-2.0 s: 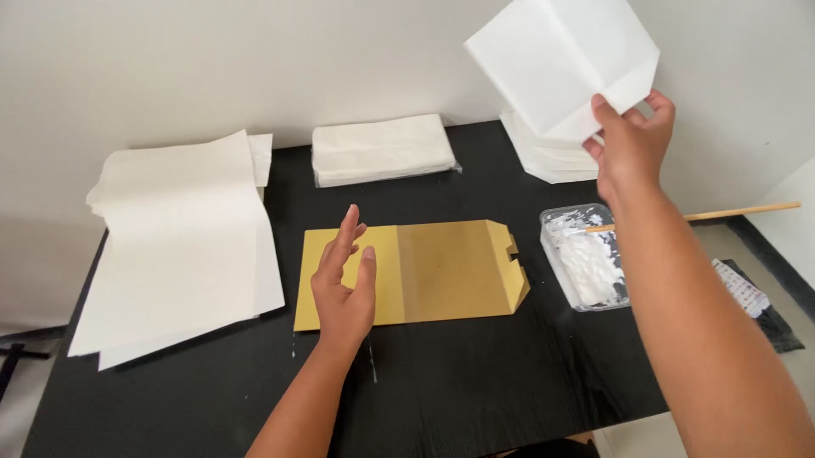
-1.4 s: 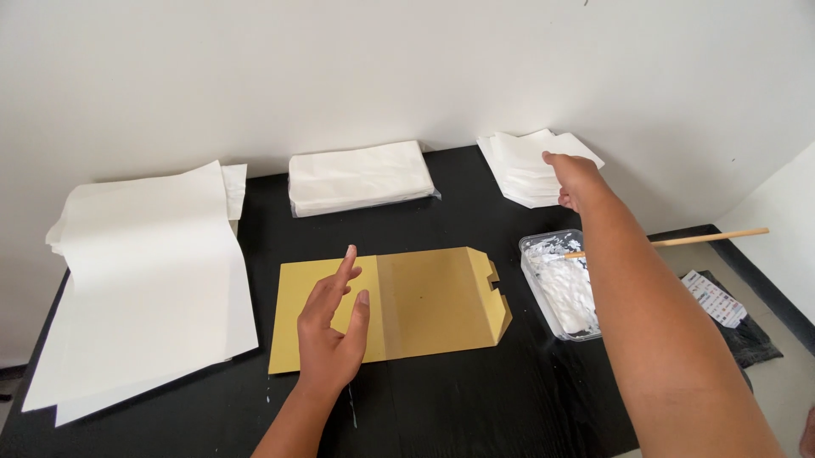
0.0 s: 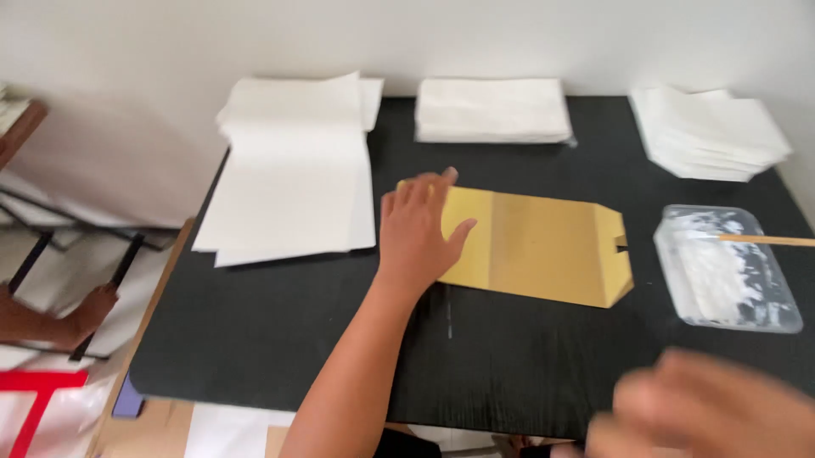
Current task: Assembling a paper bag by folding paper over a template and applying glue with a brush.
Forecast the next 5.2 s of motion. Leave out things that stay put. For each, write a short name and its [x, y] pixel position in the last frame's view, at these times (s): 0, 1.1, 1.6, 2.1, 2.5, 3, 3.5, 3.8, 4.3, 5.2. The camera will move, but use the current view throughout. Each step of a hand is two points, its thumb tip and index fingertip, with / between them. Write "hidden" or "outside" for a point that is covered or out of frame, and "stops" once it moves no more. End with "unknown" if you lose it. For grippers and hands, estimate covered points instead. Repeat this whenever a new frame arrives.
yellow cardboard template: [507, 243] [507, 243] [507, 243] [507, 243] [507, 243] [507, 243] [507, 243] [507, 243] [480, 239] [445, 193]
white paper sheet: [288, 172] [281, 166] [279, 168] [278, 164] [278, 154] [318, 146] [442, 137] [534, 187] [617, 208] [657, 235]
left hand: [471, 220]/[451, 171] [355, 198]/[328, 181] [335, 225]/[325, 199] [306, 225]/[320, 220] [300, 186]/[304, 185] [351, 172]/[351, 168] [454, 189]/[459, 190] [555, 272]/[560, 274] [440, 206]/[397, 183] [369, 190]/[360, 172]
right hand: outside/[554, 442] [510, 271]/[501, 257] [511, 272]/[501, 256] [512, 269]/[501, 255] [511, 268]/[501, 254] [508, 266]/[497, 245] [541, 239]/[506, 219] [586, 193]/[570, 189] [673, 179]/[673, 156] [719, 195]/[730, 243]

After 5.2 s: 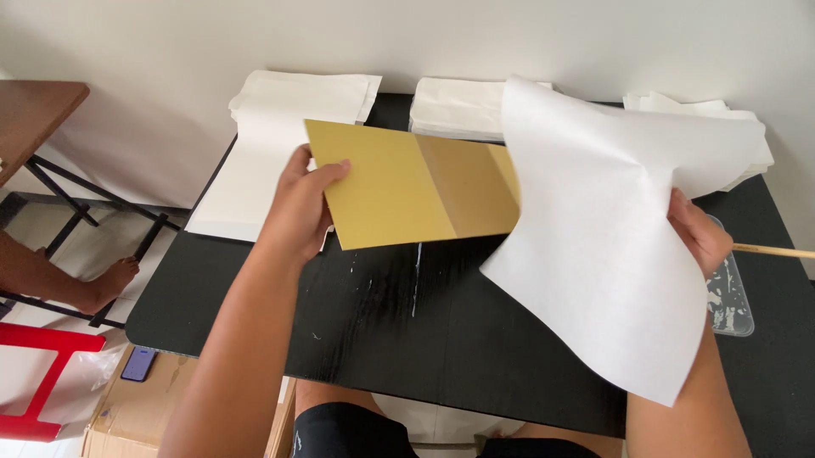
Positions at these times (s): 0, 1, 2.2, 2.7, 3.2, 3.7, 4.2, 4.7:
yellow cardboard template: [430, 184] [228, 111] [386, 128] [427, 182] [356, 151] [447, 222] [489, 260] [478, 284]
white paper sheet: [609, 229] [500, 277] [513, 261] [527, 257] [482, 231] [531, 254] [398, 222] [398, 222]
left hand: [343, 167]/[340, 153] [141, 274]/[40, 237] [317, 245]/[229, 217] [377, 271]/[317, 245] [310, 261]/[241, 245] [404, 305]/[345, 278] [480, 371]/[428, 328] [408, 371]/[440, 368]
right hand: [673, 196]/[678, 241] [543, 245]/[541, 226] [525, 303]/[522, 235] [513, 299]/[510, 234] [494, 259]/[492, 217] [525, 240]/[518, 207] [541, 234]/[523, 207] [548, 228]/[542, 205]

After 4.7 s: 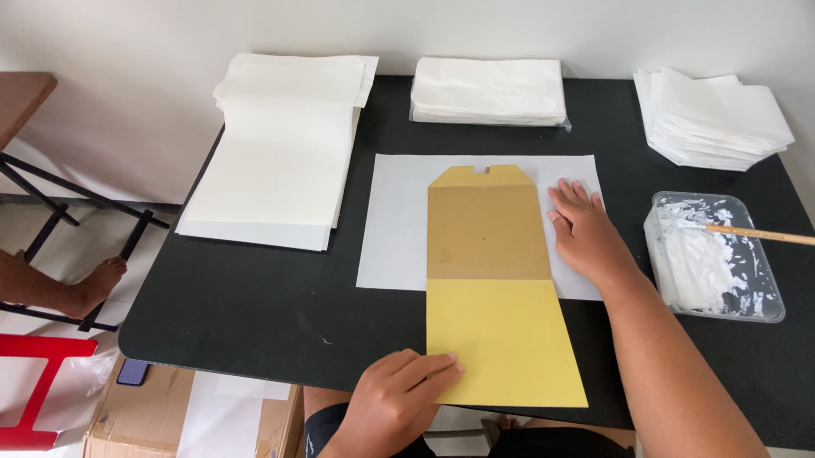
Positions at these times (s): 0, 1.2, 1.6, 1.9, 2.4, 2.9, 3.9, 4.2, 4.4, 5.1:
white paper sheet: [401, 223] [401, 223] [401, 223] [401, 223] [401, 223] [401, 223] [561, 209] [561, 210] [562, 211] [498, 214]
left hand: [423, 374]/[456, 370] [515, 310]/[514, 232] [508, 317]/[516, 243] [500, 318]/[516, 249] [498, 318]/[512, 248] [498, 318]/[514, 249] [496, 320]/[515, 236] [495, 249]/[479, 191] [494, 249]/[477, 189] [474, 232]/[477, 178]
right hand: [557, 214]/[550, 189] [539, 208]/[547, 185] [541, 201]/[550, 181] [542, 201]/[552, 181] [544, 201]/[553, 182] [544, 199]/[552, 181] [570, 180]/[606, 154] [571, 182]/[623, 155] [588, 173]/[611, 167] [521, 219]/[510, 196]

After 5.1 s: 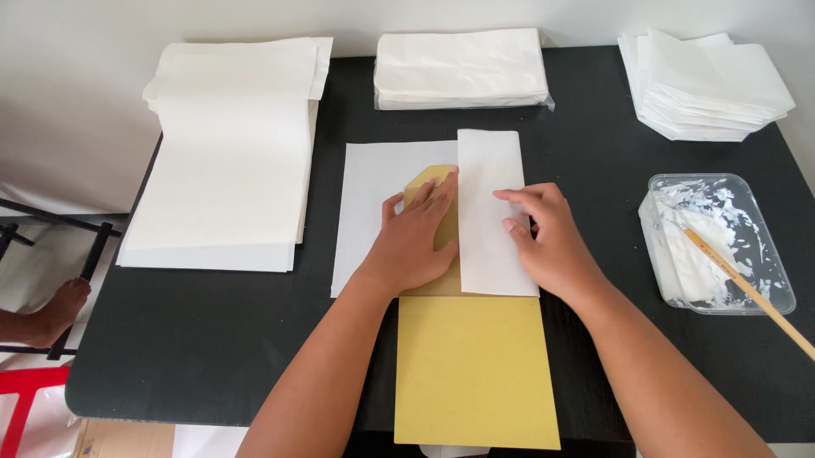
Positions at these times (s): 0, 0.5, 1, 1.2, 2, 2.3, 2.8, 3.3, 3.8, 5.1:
white paper sheet: [484, 216] [471, 217] stops
left hand: [459, 241]/[457, 178] [466, 233]/[468, 195] [468, 238]/[461, 196] [471, 248]/[465, 203] [488, 273]/[492, 221] [484, 277]/[488, 223] [473, 272]/[482, 222] [467, 267]/[480, 223] [461, 262]/[478, 221] [521, 223]/[528, 187]
right hand: [510, 222]/[495, 196] [476, 241]/[472, 207] [471, 253]/[471, 215] [470, 255]/[469, 216] [508, 323]/[534, 268] [513, 321]/[528, 269] [511, 326]/[506, 286] [490, 359]/[515, 295] [490, 358]/[520, 291] [498, 353]/[523, 299]

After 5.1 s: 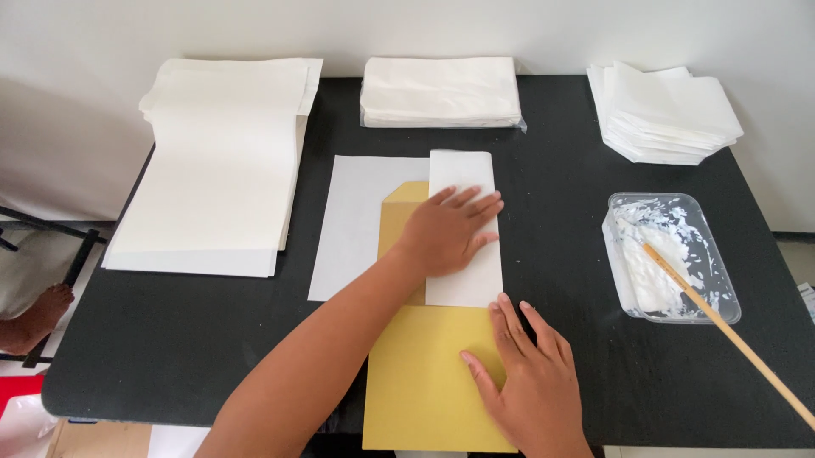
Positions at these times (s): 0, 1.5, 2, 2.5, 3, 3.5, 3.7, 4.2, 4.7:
white paper sheet: [446, 229] [453, 247] [447, 223] [455, 249] [442, 217] [467, 253] [471, 243] [440, 232] [440, 232]
left hand: [493, 235]/[501, 202] [501, 180]/[502, 150] [498, 289]/[507, 249] [503, 190]/[491, 155] [508, 271]/[501, 230] [498, 187]/[493, 156] [496, 171]/[493, 142] [381, 252]/[355, 234] [374, 321]/[317, 279]
right hand: [467, 358]/[492, 306] [475, 352]/[496, 304] [472, 354]/[496, 305] [475, 352]/[498, 304] [474, 356]/[497, 307] [478, 355]/[497, 307] [477, 354]/[499, 307] [473, 359]/[496, 308] [466, 326]/[496, 313]

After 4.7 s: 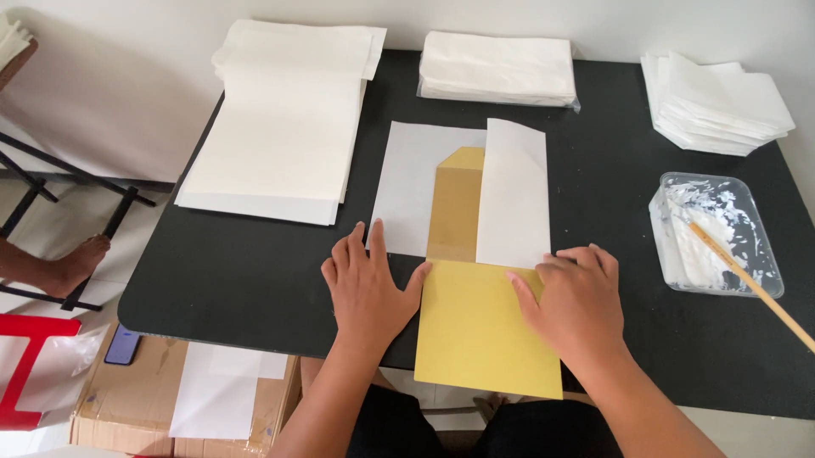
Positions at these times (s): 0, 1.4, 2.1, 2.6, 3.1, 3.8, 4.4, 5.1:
left hand: [427, 269]/[376, 227] [419, 245]/[378, 189] [438, 230]/[420, 166] [423, 240]/[419, 201] [460, 253]/[466, 221] [463, 257]/[477, 246] [474, 283]/[476, 252] [456, 259]/[472, 242]
right hand: [513, 282]/[540, 275] [498, 275]/[511, 249] [498, 271]/[509, 248] [496, 273]/[496, 249] [495, 273]/[494, 248] stops

